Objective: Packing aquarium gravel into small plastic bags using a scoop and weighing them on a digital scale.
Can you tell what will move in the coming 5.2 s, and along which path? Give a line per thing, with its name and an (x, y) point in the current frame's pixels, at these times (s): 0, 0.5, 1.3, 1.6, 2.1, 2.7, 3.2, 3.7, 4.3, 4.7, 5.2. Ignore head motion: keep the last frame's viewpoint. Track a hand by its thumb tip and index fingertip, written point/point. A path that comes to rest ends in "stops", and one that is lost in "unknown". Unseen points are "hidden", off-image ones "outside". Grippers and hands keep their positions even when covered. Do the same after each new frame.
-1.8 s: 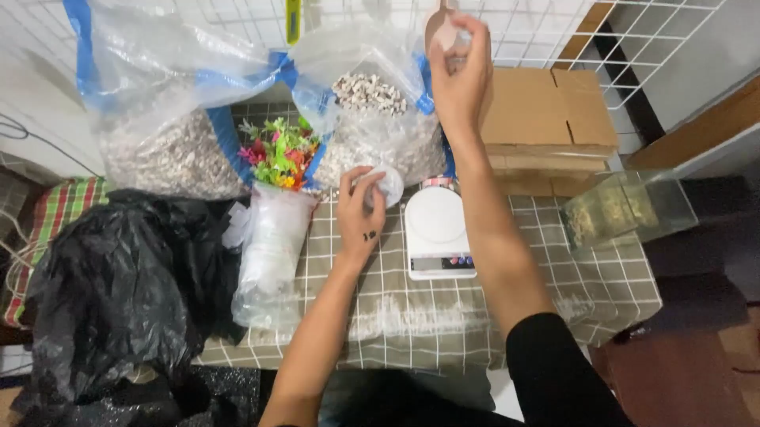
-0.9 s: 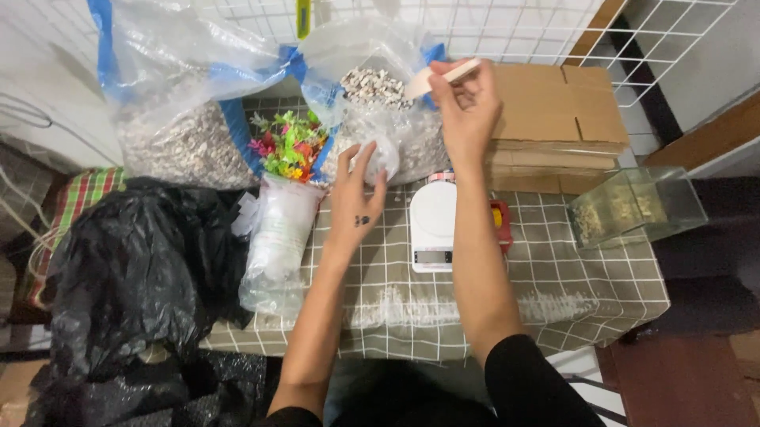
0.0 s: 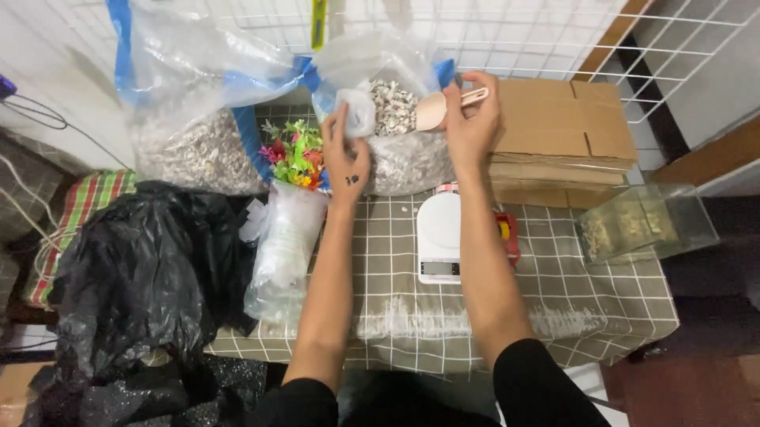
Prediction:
pale pink plastic scoop: (443, 107) (433, 103) (428, 101) (444, 94) (412, 96) (363, 101) (428, 99) (424, 104) (422, 98) (375, 106) (412, 98)
small clear plastic bag: (355, 114) (348, 130) (329, 135) (342, 133) (346, 120) (344, 125) (348, 124) stops
left hand: (360, 139)/(347, 103) (348, 137)/(337, 125) (329, 147)/(329, 129) (351, 142)/(340, 113) (362, 139)/(333, 113) (363, 140)/(332, 126) (366, 144)/(375, 125) (363, 150)/(345, 122) (365, 136)/(329, 121) (364, 136)/(332, 119) (363, 137)/(338, 121)
right hand: (451, 87)/(461, 82) (450, 80)/(462, 82) (450, 82)/(458, 81) (472, 79)/(479, 77) (436, 78)/(441, 73) (368, 100)/(371, 88) (448, 79)/(452, 83) (446, 90)/(452, 81) (450, 82)/(453, 74) (384, 92)/(390, 81) (423, 83)/(428, 74)

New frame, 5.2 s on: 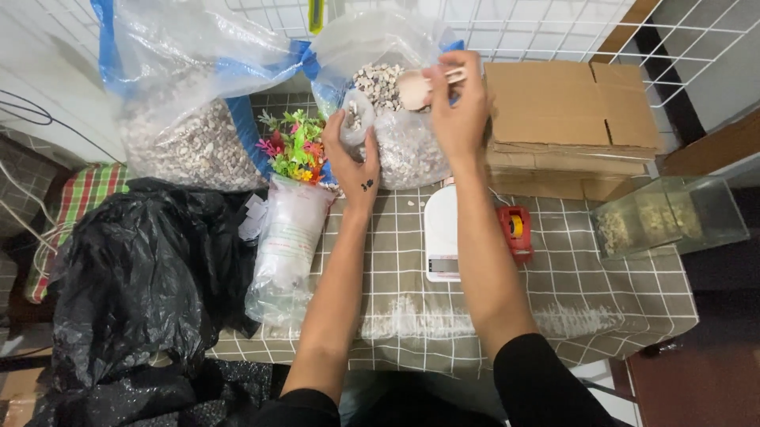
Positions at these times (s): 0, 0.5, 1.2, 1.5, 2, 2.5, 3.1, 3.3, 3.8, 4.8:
pale pink plastic scoop: (422, 87) (423, 101) (425, 98) (443, 87) (416, 89) (381, 105) (409, 79) (414, 77) (421, 100) (426, 83)
right hand: (434, 70)/(439, 60) (433, 80)/(436, 87) (451, 78)/(445, 97) (478, 66)/(469, 80) (455, 68)/(444, 80) (394, 92)/(401, 98) (422, 80)/(428, 73) (431, 83)/(433, 75) (435, 90)/(432, 93) (473, 59)/(453, 75)

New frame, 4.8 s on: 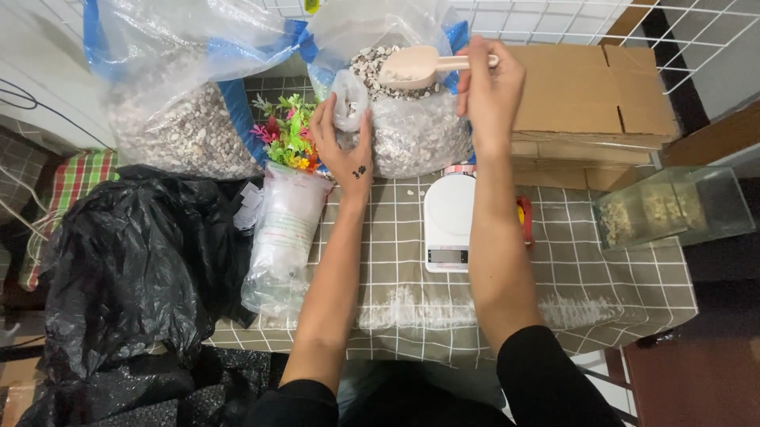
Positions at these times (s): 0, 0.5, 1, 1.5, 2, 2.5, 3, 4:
pale pink plastic scoop: (427, 65) (365, 93) (372, 76) (435, 76) (432, 71) (429, 64) (368, 82) (404, 87)
left hand: (365, 112)/(333, 94) (362, 118)/(330, 95) (368, 114)/(340, 100) (364, 116)/(347, 99) (364, 116)/(344, 99) (360, 122)/(336, 97) (354, 116)/(331, 102) (345, 119)/(332, 116)
right hand: (477, 40)/(456, 57) (370, 87)/(373, 85) (376, 88)/(377, 78) (453, 55)/(451, 65) (464, 51)/(452, 66) (469, 47)/(455, 52) (373, 90)/(375, 81) (423, 94)/(411, 85)

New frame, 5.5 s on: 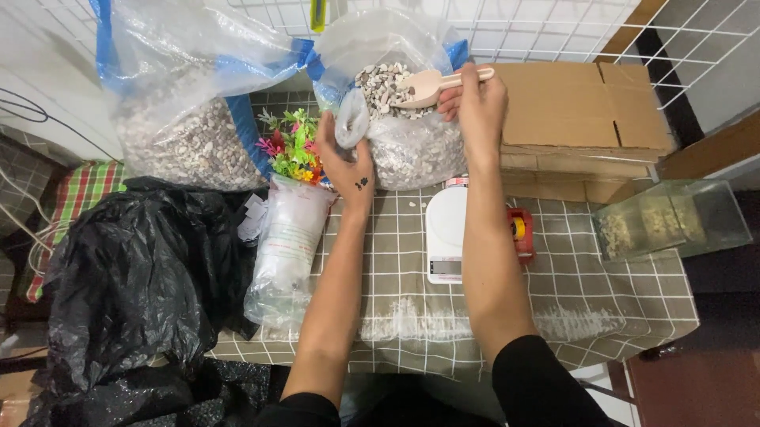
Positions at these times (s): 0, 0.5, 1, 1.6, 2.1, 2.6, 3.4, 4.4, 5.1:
pale pink plastic scoop: (433, 85) (449, 79) (397, 92) (404, 78) (458, 87) (442, 88) (437, 94) (369, 103) (371, 87)
left hand: (360, 137)/(325, 113) (360, 136)/(345, 121) (366, 133)/(335, 115) (369, 134)/(330, 113) (369, 135)/(339, 116) (366, 137)/(340, 113) (371, 129)/(319, 109) (368, 130)/(318, 109) (368, 127)/(330, 104)
right hand: (468, 65)/(453, 78) (488, 60)/(471, 70) (427, 68)/(415, 72) (422, 75)/(418, 71) (476, 63)/(472, 82) (469, 70)/(457, 79) (467, 83)/(457, 91) (385, 98)/(382, 100) (392, 101)/(383, 93)

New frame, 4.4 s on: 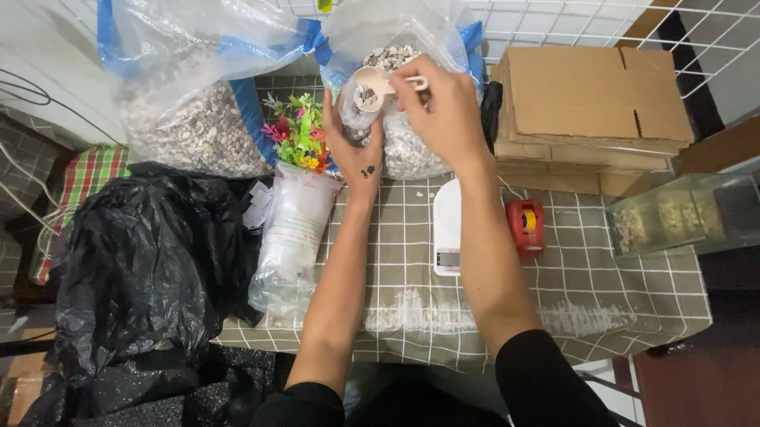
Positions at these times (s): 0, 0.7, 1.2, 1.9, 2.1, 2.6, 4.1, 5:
pale pink plastic scoop: (379, 88) (382, 70) (433, 57) (386, 69) (407, 78) (445, 81) (427, 86) (452, 64)
small clear plastic bag: (356, 111) (358, 103) (365, 92) (365, 102) (363, 104) (372, 116) (351, 113) (359, 101)
left hand: (377, 116)/(326, 94) (376, 113)/(338, 88) (382, 100)/(365, 65) (356, 97)/(362, 95) (346, 98)/(368, 94) (393, 135)/(400, 111) (351, 111)/(361, 88) (348, 105)/(366, 81)
right hand: (396, 82)/(393, 84) (403, 85)/(394, 77) (451, 78)/(443, 64) (409, 88)/(393, 78) (439, 91)/(420, 84) (472, 76)/(466, 72) (452, 59)/(449, 79) (492, 49)/(481, 64)

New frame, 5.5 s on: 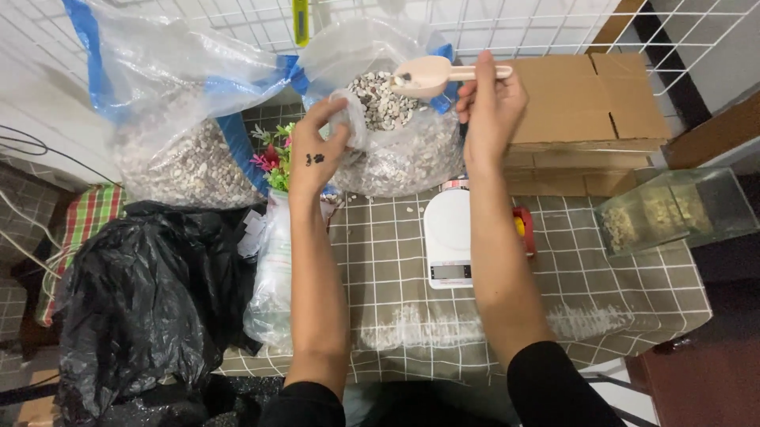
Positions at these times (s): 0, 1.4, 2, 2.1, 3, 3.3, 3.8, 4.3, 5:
pale pink plastic scoop: (438, 75) (414, 95) (412, 89) (425, 83) (376, 83) (370, 86) (370, 105) (357, 94) (327, 139)
small clear plastic bag: (348, 121) (339, 128) (335, 127) (335, 127) (332, 122) (317, 125) (316, 127) (317, 126) (305, 140)
left hand: (341, 125)/(348, 101) (321, 124)/(337, 103) (317, 116)/(325, 93) (319, 115)/(325, 93) (313, 116)/(320, 93) (291, 116)/(302, 93) (290, 119)/(302, 96) (291, 117)/(301, 94) (273, 121)/(294, 114)
right hand: (484, 56)/(474, 74) (441, 77)/(440, 85) (447, 72)/(441, 81) (461, 65)/(449, 74) (396, 90)/(391, 79) (386, 108)/(378, 88) (382, 113)/(378, 105) (375, 113)/(368, 97) (346, 165)/(331, 156)

